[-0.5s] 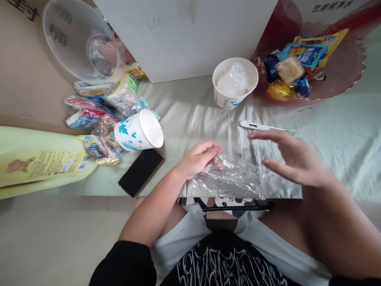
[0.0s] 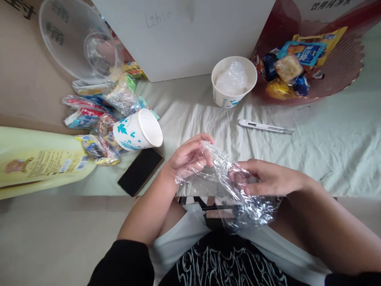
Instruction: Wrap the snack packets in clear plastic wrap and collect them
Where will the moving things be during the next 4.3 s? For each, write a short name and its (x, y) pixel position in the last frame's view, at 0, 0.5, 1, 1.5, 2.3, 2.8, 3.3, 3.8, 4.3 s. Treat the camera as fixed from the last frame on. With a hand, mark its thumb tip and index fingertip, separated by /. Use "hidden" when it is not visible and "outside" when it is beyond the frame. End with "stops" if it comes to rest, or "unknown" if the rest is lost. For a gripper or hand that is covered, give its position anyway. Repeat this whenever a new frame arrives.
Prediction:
clear plastic wrap sheet: (232, 184) (235, 155) (224, 146) (223, 141) (234, 167) (227, 150) (227, 155) (226, 160) (221, 156)
left hand: (209, 142)/(212, 146) (208, 129)/(229, 140) (216, 140)/(201, 124) (213, 143)/(212, 129) (213, 146)/(212, 148) (219, 144)/(217, 141) (220, 146)/(216, 146) (201, 132)/(206, 149) (210, 148)/(209, 145)
right hand: (237, 193)/(234, 189) (234, 141)/(240, 151) (238, 140)/(249, 122) (236, 149)/(233, 133) (244, 143)/(248, 137) (234, 146)/(236, 150) (238, 145)/(237, 144) (260, 140)/(237, 156) (234, 151)/(233, 146)

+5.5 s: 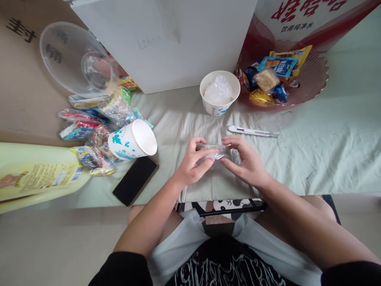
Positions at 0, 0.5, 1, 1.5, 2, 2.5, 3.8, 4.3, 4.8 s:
clear plastic wrap sheet: (214, 153) (213, 154) (199, 140) hidden hidden hidden hidden hidden hidden
paper cup stuffed with plastic wrap: (220, 93) (220, 93) (220, 93) (221, 77) (224, 75) (267, 32) outside (371, 42) outside
left hand: (212, 159)/(219, 152) (209, 157)/(205, 155) (194, 143)/(187, 141) (224, 93)/(221, 95) (229, 92)/(219, 98) (262, 57)/(251, 70) (377, 77)/(378, 90) (360, 79)/(348, 85) (351, 82)/(341, 84)
right hand: (221, 159)/(220, 148) (220, 156)/(223, 152) (250, 133)/(246, 134) (308, 106)/(300, 101) (283, 105)/(288, 104) (323, 106)/(327, 97) (370, 88)/(363, 95) (344, 73)/(348, 72) (345, 51)/(335, 49)

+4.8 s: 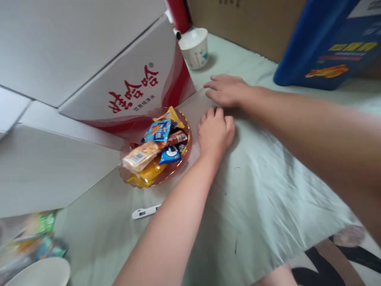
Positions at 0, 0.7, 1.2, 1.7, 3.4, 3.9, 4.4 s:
mint green snack packet with small blue packet: (51, 249) (51, 249) (51, 249) (51, 249) (51, 249) (68, 258) outside
clear plastic wrap sheet: hidden hidden hidden hidden outside (47, 278) outside
left hand: (226, 117)/(226, 116) (237, 136)/(238, 133) outside outside outside outside outside/(79, 268)
right hand: (208, 93)/(207, 92) (215, 101)/(216, 101) unknown

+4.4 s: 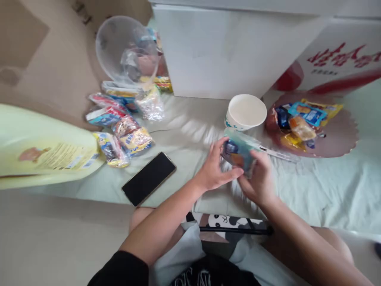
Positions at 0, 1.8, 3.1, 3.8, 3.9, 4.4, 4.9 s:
mint green snack packet with small blue packet: (239, 153) hidden (250, 166) (232, 140) (236, 144) (258, 151) (235, 141)
white utility knife: (271, 152) (291, 156) (356, 150) (265, 155) stops
clear plastic wrap sheet: (239, 153) hidden (245, 165) (227, 140) (231, 144) (252, 155) (226, 178)
right hand: (238, 169)/(247, 153) (289, 157)/(277, 155) (328, 148)/(323, 148) (257, 167)/(246, 159) (259, 168)/(251, 157) (266, 165)/(266, 164) (265, 177)/(256, 177)

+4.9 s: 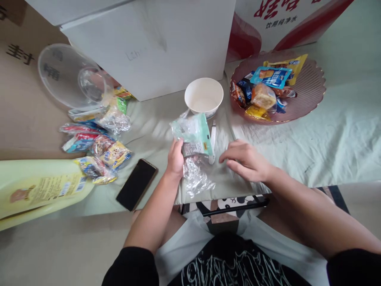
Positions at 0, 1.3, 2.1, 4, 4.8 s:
mint green snack packet with small blue packet: (193, 135) (228, 139) (207, 142) hidden (300, 101)
clear plastic wrap sheet: (196, 171) (222, 147) (208, 144) (177, 136) (179, 141)
left hand: (184, 136)/(188, 138) (179, 131)/(175, 140) (209, 159)/(212, 146) (151, 133)/(155, 150) (149, 132)/(156, 154)
right hand: (225, 162)/(220, 163) (237, 139)/(236, 137) (218, 153)/(219, 133) unknown

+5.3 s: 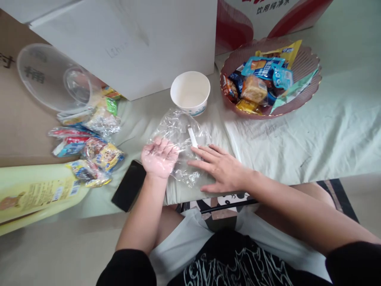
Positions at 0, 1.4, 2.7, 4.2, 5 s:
clear plastic wrap sheet: (179, 149) (188, 131) (198, 142) (197, 139) (197, 143)
left hand: (154, 137)/(156, 147) (164, 150)/(169, 150) (184, 158)/(182, 160) (166, 142)/(170, 147) (167, 139)/(170, 142)
right hand: (199, 187)/(186, 162) (225, 137)/(223, 138) (224, 137)/(224, 141) (227, 131)/(228, 135) (224, 131)/(224, 136)

